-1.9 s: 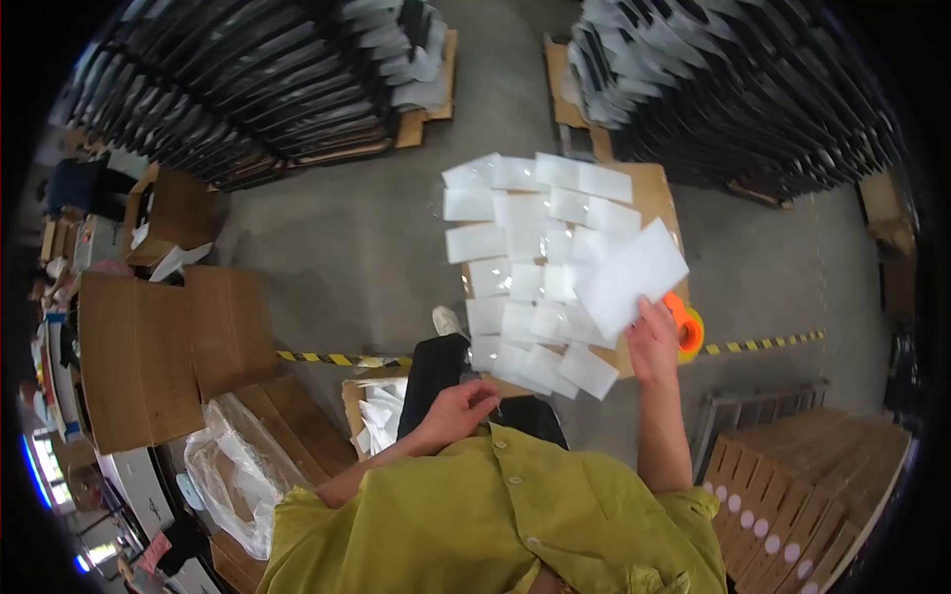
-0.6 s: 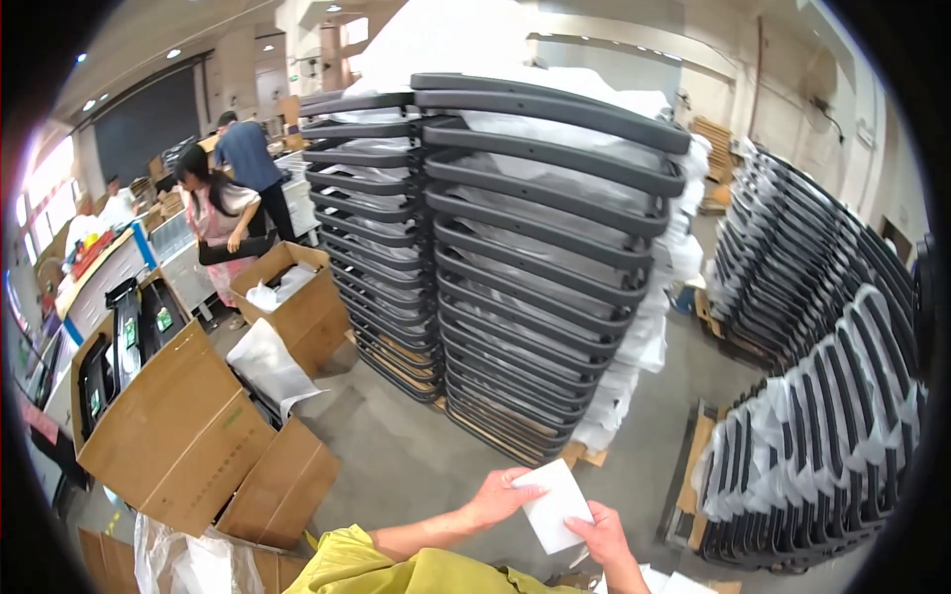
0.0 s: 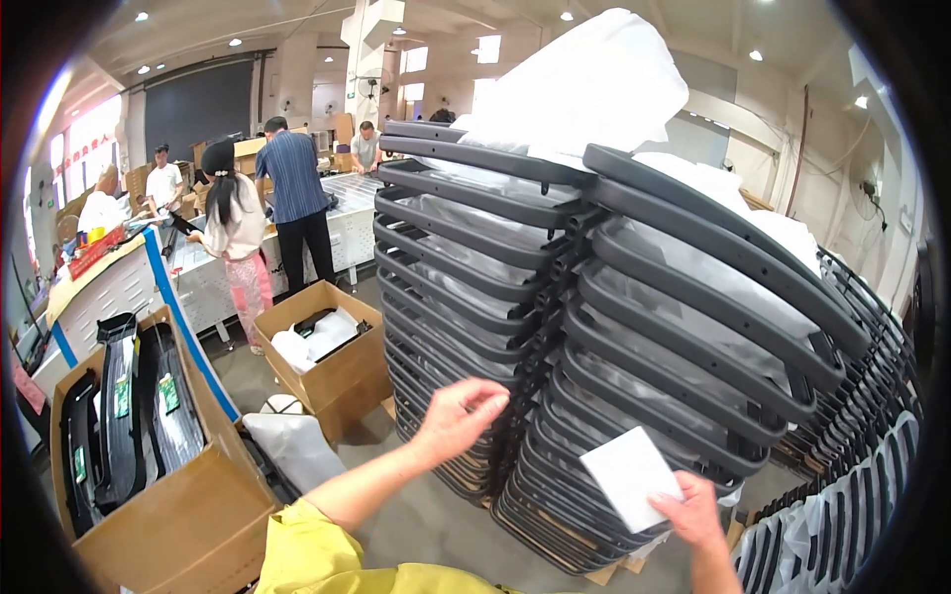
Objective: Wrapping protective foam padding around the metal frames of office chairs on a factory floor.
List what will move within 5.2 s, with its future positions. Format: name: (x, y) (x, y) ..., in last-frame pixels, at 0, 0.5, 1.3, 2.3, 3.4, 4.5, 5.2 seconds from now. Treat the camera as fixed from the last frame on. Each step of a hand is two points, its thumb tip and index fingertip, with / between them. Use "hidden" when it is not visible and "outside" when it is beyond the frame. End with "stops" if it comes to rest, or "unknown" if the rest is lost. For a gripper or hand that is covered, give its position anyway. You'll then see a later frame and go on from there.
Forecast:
small white foam pad with clear tape: (633, 478) (661, 316) (611, 310) (576, 275) (593, 290) (533, 282) (431, 172)
large thin white protective sheet: (580, 86) (580, 86) (578, 106) (541, 121) (533, 108) stops
black curved metal chair frame: (438, 134) (438, 134) (438, 134) (486, 153) (459, 145) (457, 143) (445, 145)
left hand: (503, 402)/(502, 396) (520, 152)/(518, 137) (574, 130)/(566, 130) (513, 163)/(522, 153) (487, 147)/(493, 138) (476, 181)/(478, 164) (437, 130)/(438, 138)
right hand: (652, 498)/(655, 489) (681, 342)/(689, 338) (612, 330)/(624, 325) (578, 292)/(592, 291) (596, 304)/(612, 307) (544, 295)/(549, 296) (434, 176)/(440, 171)

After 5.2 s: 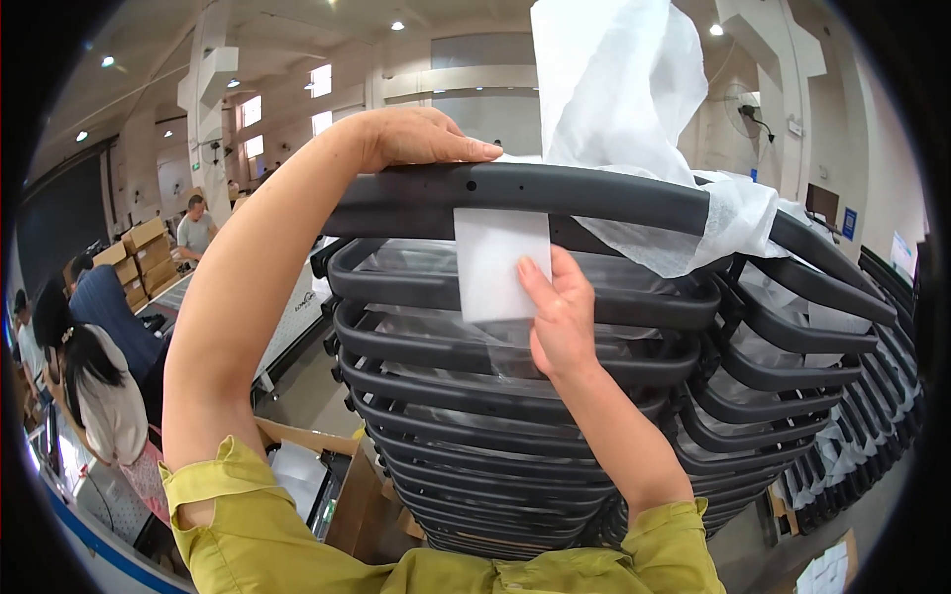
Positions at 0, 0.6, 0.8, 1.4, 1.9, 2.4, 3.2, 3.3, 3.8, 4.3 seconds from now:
small white foam pad with clear tape: (502, 252) (600, 224) (678, 238) (510, 84) (455, 59) (477, 65) (481, 63) (486, 64) stops
large thin white protective sheet: (632, 119) (632, 119) (632, 119) (643, 133) (608, 120) (600, 117) (598, 183) (592, 169) (646, 275) (679, 287)
black curved metal chair frame: (513, 189) (576, 188) stops
left hand: (494, 158)/(470, 175) (608, 122)/(588, 121) (728, 157)/(702, 137) (479, 49)/(481, 55) (407, 78)/(422, 89) (427, 70)/(436, 80) (424, 64)/(433, 76) (428, 62)/(437, 77) (431, 64)/(433, 78) (429, 56)/(435, 69)
right hand: (525, 263)/(517, 246) (591, 265)/(576, 274) (686, 276)/(670, 286) (752, 220)/(768, 186) (833, 340)/(839, 334) (708, 277)/(709, 235) (649, 317)/(610, 297) (612, 294)/(569, 275) (754, 400)/(736, 369) (779, 418)/(806, 376)

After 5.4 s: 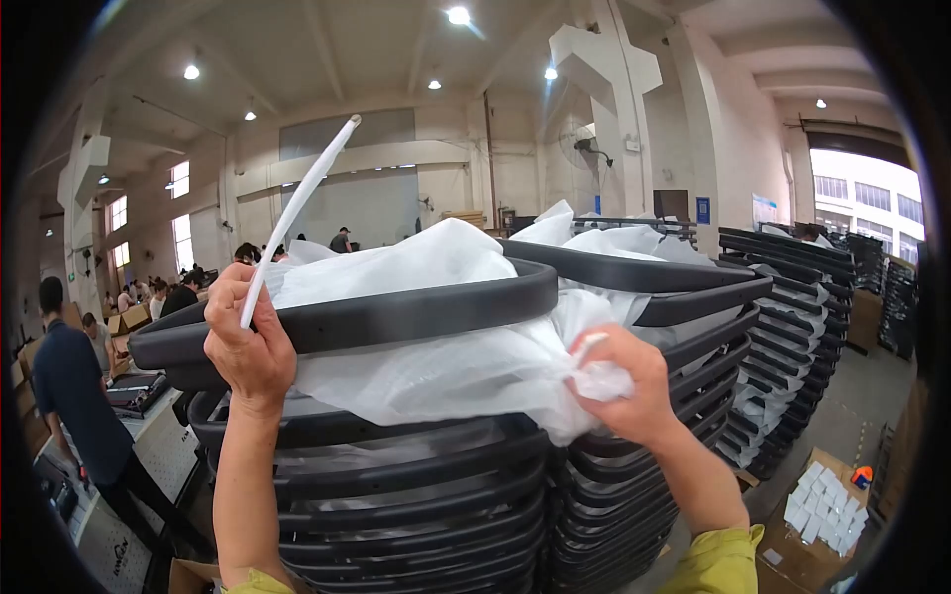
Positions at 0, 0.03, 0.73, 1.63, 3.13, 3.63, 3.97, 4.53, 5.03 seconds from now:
small white foam pad with clear tape: (294, 205) (297, 204) (309, 206) (298, 198) (309, 237) (298, 237) (296, 256) hidden hidden
large thin white protective sheet: (453, 364) (454, 367) (399, 357) (401, 217) (375, 269) (350, 283) (314, 293) (349, 375) (371, 363)
black curved metal chair frame: (371, 318) (375, 317) (280, 337) (380, 302) (353, 337) (344, 333) (342, 318) (339, 303) (344, 294)
left hand: (261, 287)/(243, 281) (261, 287)/(244, 281) (274, 274)/(253, 272) (273, 264)/(243, 252) (280, 293)/(255, 280) (279, 283)/(259, 274) (280, 274)/(263, 260) (277, 274)/(256, 262) (278, 268)/(260, 256)
right hand: (574, 390)/(587, 374) (580, 395)/(598, 380) (462, 477)/(468, 364) (370, 317)/(380, 285) (479, 314)/(474, 312) (448, 305)/(455, 311) (463, 167)/(454, 165) (406, 384)/(409, 345) (476, 413)/(472, 410)

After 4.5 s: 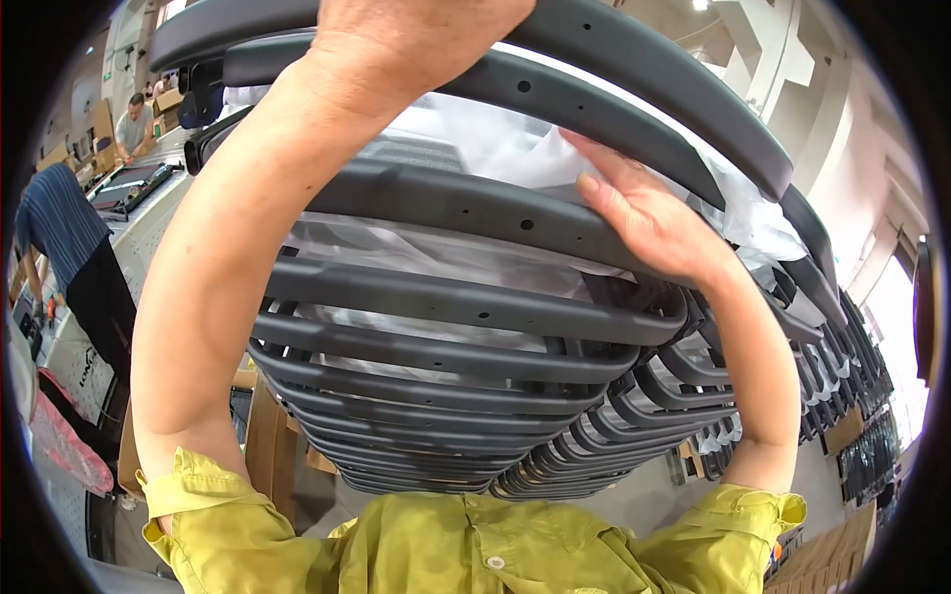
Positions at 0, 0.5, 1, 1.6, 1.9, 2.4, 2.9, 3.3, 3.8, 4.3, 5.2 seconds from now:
small white foam pad with clear tape: hidden hidden outside (727, 290) (713, 339) (664, 362) (630, 355) (602, 349) (571, 350) (579, 366) (543, 407)
large thin white protective sheet: (490, 141) (502, 146) (671, 34) (671, 34) (671, 34) (671, 34) (671, 34) (671, 34) (671, 34) (671, 34) hidden
black curved metal chair frame: (572, 33) (572, 26) (736, 97) stops
right hand: (587, 185)/(579, 142) (598, 263)/(584, 256) (815, 333)/(826, 288) (780, 413)/(829, 357) (755, 422)/(783, 379) (727, 424)/(746, 401) (702, 426)/(725, 401) (683, 417)/(697, 409) (685, 418)/(696, 401) (633, 442)/(633, 419) (651, 484)/(639, 502)

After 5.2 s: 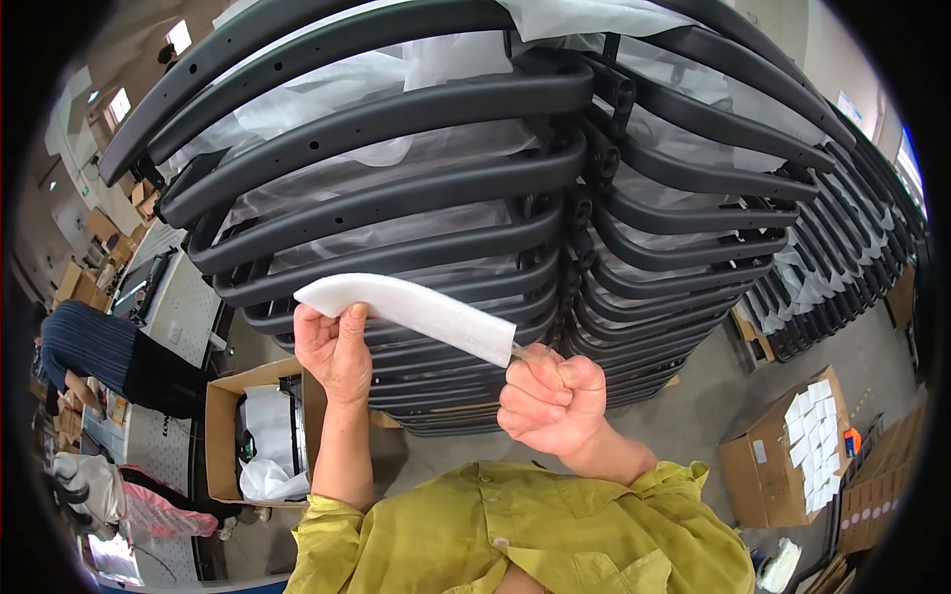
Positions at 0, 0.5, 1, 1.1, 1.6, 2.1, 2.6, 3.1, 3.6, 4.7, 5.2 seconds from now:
small white foam pad with clear tape: (412, 307) (395, 292) (371, 229) (369, 215) (387, 221) (424, 225) (404, 242) (390, 265) (403, 281) (306, 186) (195, 122)
left hand: (356, 310)/(334, 294) (343, 299)/(319, 292) (280, 250)/(254, 234) (281, 237)/(254, 220) (310, 242)/(281, 222) (378, 248)/(354, 241) (322, 273)/(310, 264) (316, 284)/(299, 278) (332, 297)/(312, 287) (161, 49)/(156, 30) (195, 54)/(206, 54)
right hand: (569, 373)/(570, 396) (579, 358)/(575, 371) (535, 346)/(521, 349) (551, 340)/(551, 325) (542, 271)/(558, 243) (496, 253)/(510, 228) (582, 244)/(578, 240) (551, 286)/(533, 271) (529, 282)/(521, 271) (343, 198)/(327, 184) (199, 136)/(206, 141)

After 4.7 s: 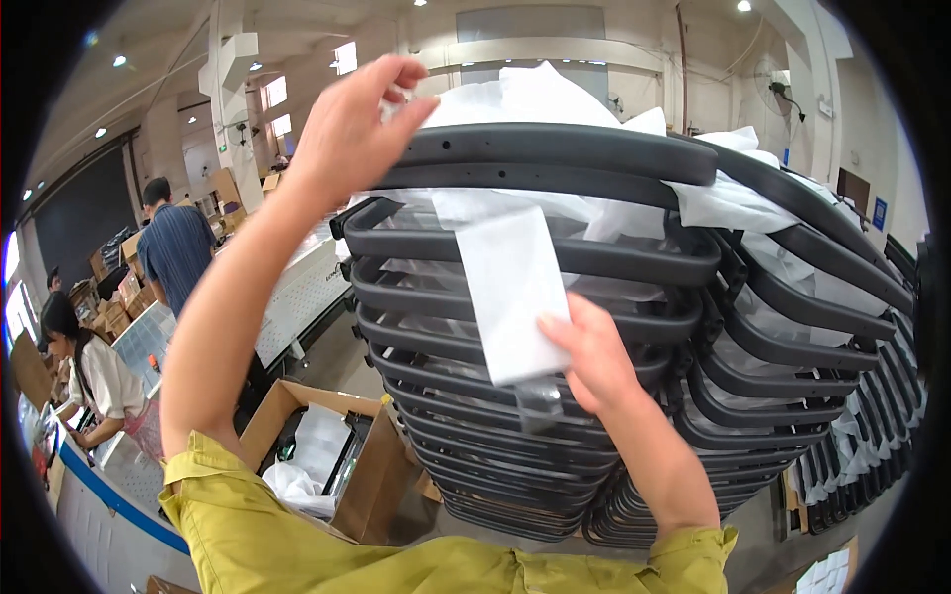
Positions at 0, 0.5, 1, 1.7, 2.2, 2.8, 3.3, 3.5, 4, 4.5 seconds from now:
small white foam pad with clear tape: (514, 296) (421, 184) (415, 168) (430, 154) (432, 146) (409, 156) (416, 147) (403, 148) (411, 138) hidden
left hand: (434, 110)/(425, 82) (434, 119)/(435, 119) (418, 114)/(415, 108) (425, 188)/(416, 159) (434, 171)/(419, 120) (401, 192)/(408, 139) (408, 187)/(403, 105) (407, 180)/(397, 103) (399, 160)/(396, 114) unknown
right hand: (545, 320)/(528, 299) (427, 201)/(421, 204) (413, 243)/(412, 259) (431, 207)/(424, 224) (432, 221)/(427, 242) (412, 109)/(403, 124) (446, 142)/(452, 116) (416, 159)/(413, 131) (432, 107)/(457, 87) (676, 522)/(683, 518)

